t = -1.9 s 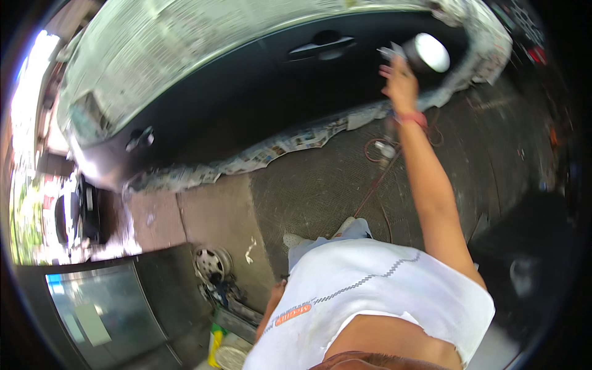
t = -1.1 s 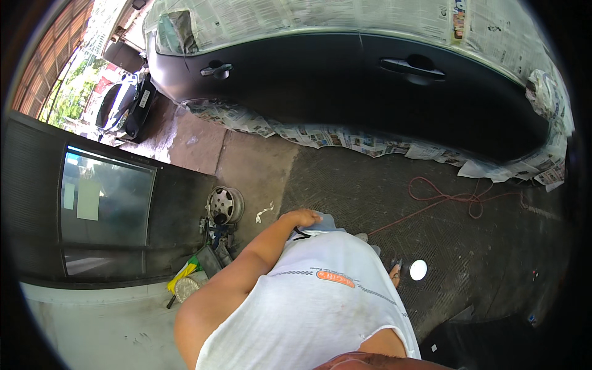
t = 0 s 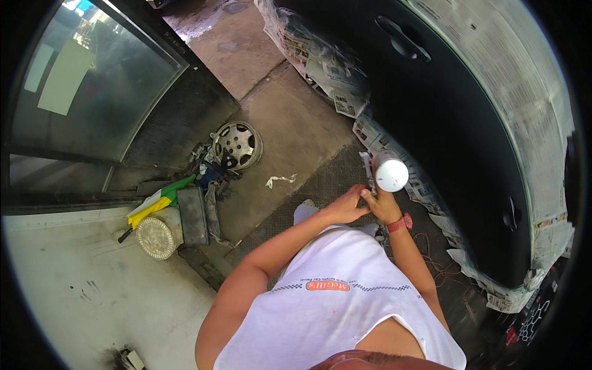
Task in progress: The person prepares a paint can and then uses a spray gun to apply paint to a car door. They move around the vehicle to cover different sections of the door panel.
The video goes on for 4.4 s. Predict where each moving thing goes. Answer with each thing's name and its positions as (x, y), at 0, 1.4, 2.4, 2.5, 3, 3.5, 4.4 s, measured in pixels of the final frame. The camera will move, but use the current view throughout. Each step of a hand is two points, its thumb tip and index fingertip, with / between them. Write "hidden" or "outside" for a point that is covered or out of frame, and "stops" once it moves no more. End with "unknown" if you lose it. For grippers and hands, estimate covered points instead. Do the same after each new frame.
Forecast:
metal spray gun with paint cup and air hose: (384, 173) outside outside outside outside outside outside
left hand: (368, 208)/(367, 188) (231, 3)/(242, 4) outside outside outside outside outside
right hand: (362, 192)/(372, 168) (355, 127)/(363, 125) (324, 135)/(337, 140) (325, 134)/(338, 138) (323, 131)/(337, 136) (315, 130)/(329, 137) (313, 140)/(326, 150)

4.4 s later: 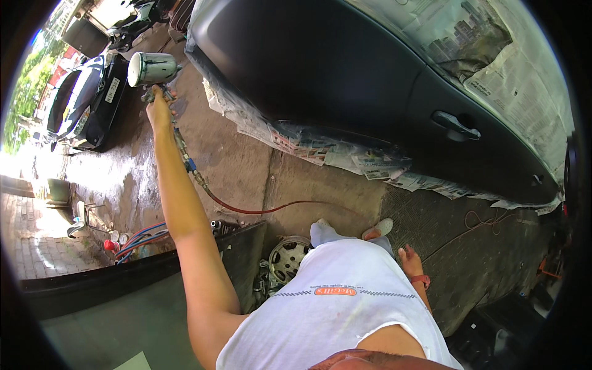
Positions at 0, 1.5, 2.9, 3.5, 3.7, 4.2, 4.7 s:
metal spray gun with paint cup and air hose: (155, 76) (418, 204) (385, 216) (338, 157) (345, 147) (350, 146) (351, 148)
left hand: (156, 85)/(169, 90) (407, 217)/(398, 183) (328, 229)/(320, 230) (279, 106)/(256, 87) (281, 91)/(257, 71) (284, 90)/(257, 73) (287, 91)/(263, 73)
right hand: (400, 250)/(408, 245) (395, 234)/(402, 212) (384, 244)/(367, 220) (329, 177)/(318, 160) (335, 165)/(325, 150) (339, 162)/(333, 149) (340, 165)/(332, 153)

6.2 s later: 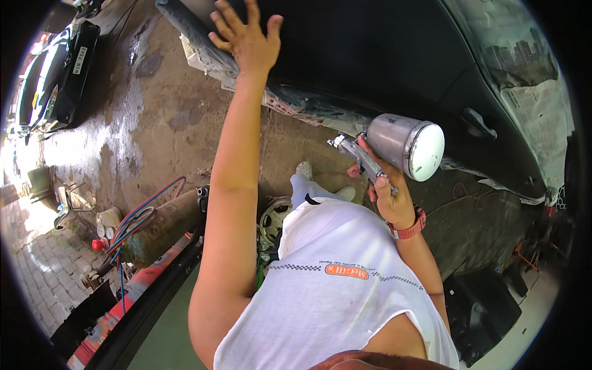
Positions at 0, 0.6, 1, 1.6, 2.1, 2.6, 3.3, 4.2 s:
metal spray gun with paint cup and air hose: (390, 152) (410, 149) (386, 170) (414, 188) (375, 201) (235, 179) (189, 187) (235, 200)
left hand: (287, 17)/outside (308, 199)/(305, 195) (268, 62)/(222, 41) (390, 235)/(388, 205) (373, 229)/(364, 219) (248, 189)/(246, 163) (195, 194)/(210, 195) (238, 205)/(247, 195)
right hand: (378, 177)/(362, 146) (395, 169)/(380, 136) (368, 200)/(363, 175) (401, 207)/(400, 181) (395, 245)/(383, 217) (379, 238)/(376, 204) (393, 236)/(399, 230) (391, 224)/(397, 216)

